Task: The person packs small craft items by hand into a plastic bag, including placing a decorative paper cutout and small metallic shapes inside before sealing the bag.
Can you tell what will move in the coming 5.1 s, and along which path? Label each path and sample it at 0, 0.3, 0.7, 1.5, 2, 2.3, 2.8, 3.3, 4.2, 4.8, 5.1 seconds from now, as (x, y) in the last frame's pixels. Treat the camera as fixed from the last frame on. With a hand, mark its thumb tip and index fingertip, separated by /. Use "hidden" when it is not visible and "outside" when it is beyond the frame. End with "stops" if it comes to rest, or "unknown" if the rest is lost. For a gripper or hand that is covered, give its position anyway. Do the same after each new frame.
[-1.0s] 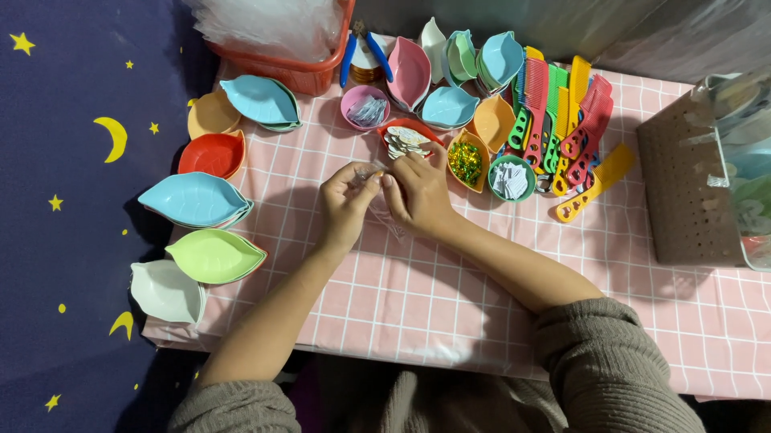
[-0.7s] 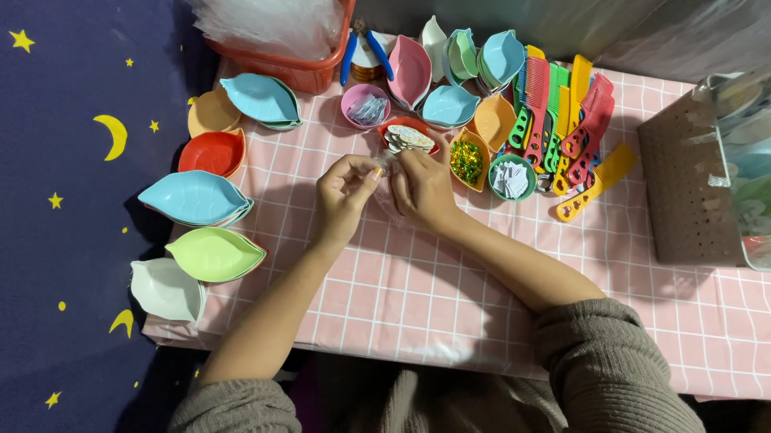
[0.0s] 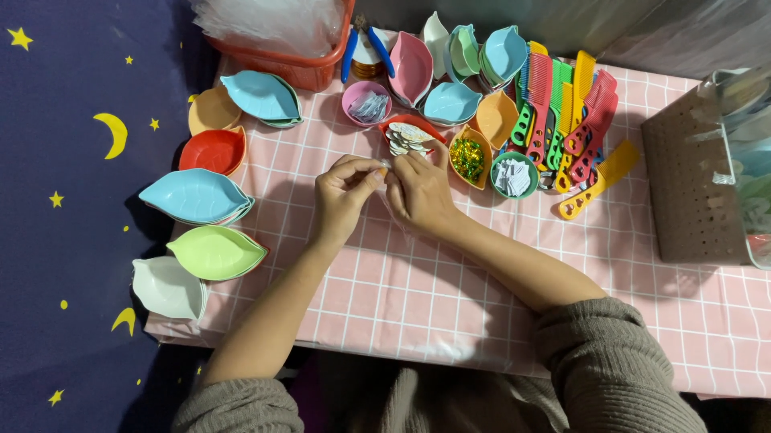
clear plastic bag with pink dish and heart cutout: (387, 198) (384, 195) (384, 197) (396, 212) (401, 227) (403, 227) (417, 215) (414, 211) (409, 203) (409, 210) (410, 210)
gold metallic twist tie: hidden hidden hidden hidden hidden hidden hidden hidden (423, 152) (402, 172) (400, 176)
left hand: (382, 169)/(384, 166) (382, 168)/(380, 161) (379, 169)/(377, 165) (390, 181)/(395, 178) (395, 197)/(400, 192) (394, 213)/(397, 207) (405, 216)/(410, 213) (401, 199)/(405, 197) (393, 189)/(395, 183) (402, 193)/(405, 189) (400, 191)/(401, 186)
right hand: (390, 178)/(394, 185) (387, 179)/(395, 184) (379, 190)/(392, 187) (390, 173)/(370, 167) (381, 193)/(368, 187) (382, 196)/(367, 198) (487, 138)/(487, 138) (479, 139)/(482, 142) (425, 155)/(425, 148) (401, 170)/(402, 178) (399, 176)/(404, 178)

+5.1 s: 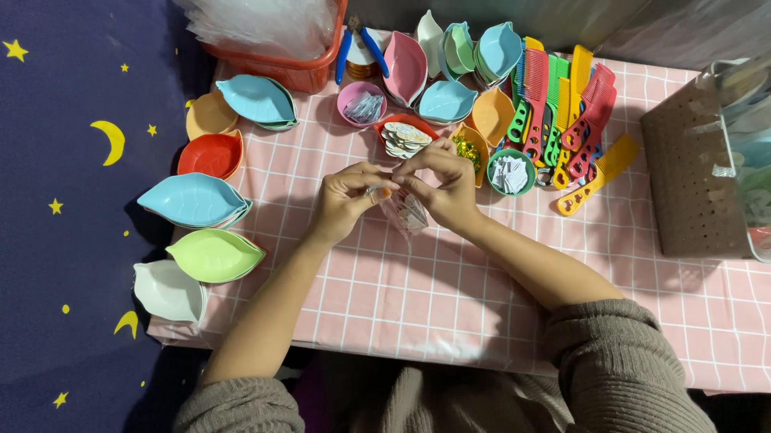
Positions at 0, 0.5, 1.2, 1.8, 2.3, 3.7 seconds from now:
clear plastic bag with pink dish and heart cutout: (404, 209) (397, 210) (392, 224) (379, 214) (391, 214) (383, 201)
left hand: (394, 190)/(395, 186) (389, 183)/(387, 175) (392, 207)/(379, 168) (390, 191)/(367, 167) (396, 185)/(389, 179) (393, 188)/(393, 196)
right hand: (392, 175)/(397, 177) (391, 179)/(390, 179) (385, 204)/(388, 181) (388, 190)/(390, 186) (393, 171)/(397, 169) (393, 176)/(397, 173)

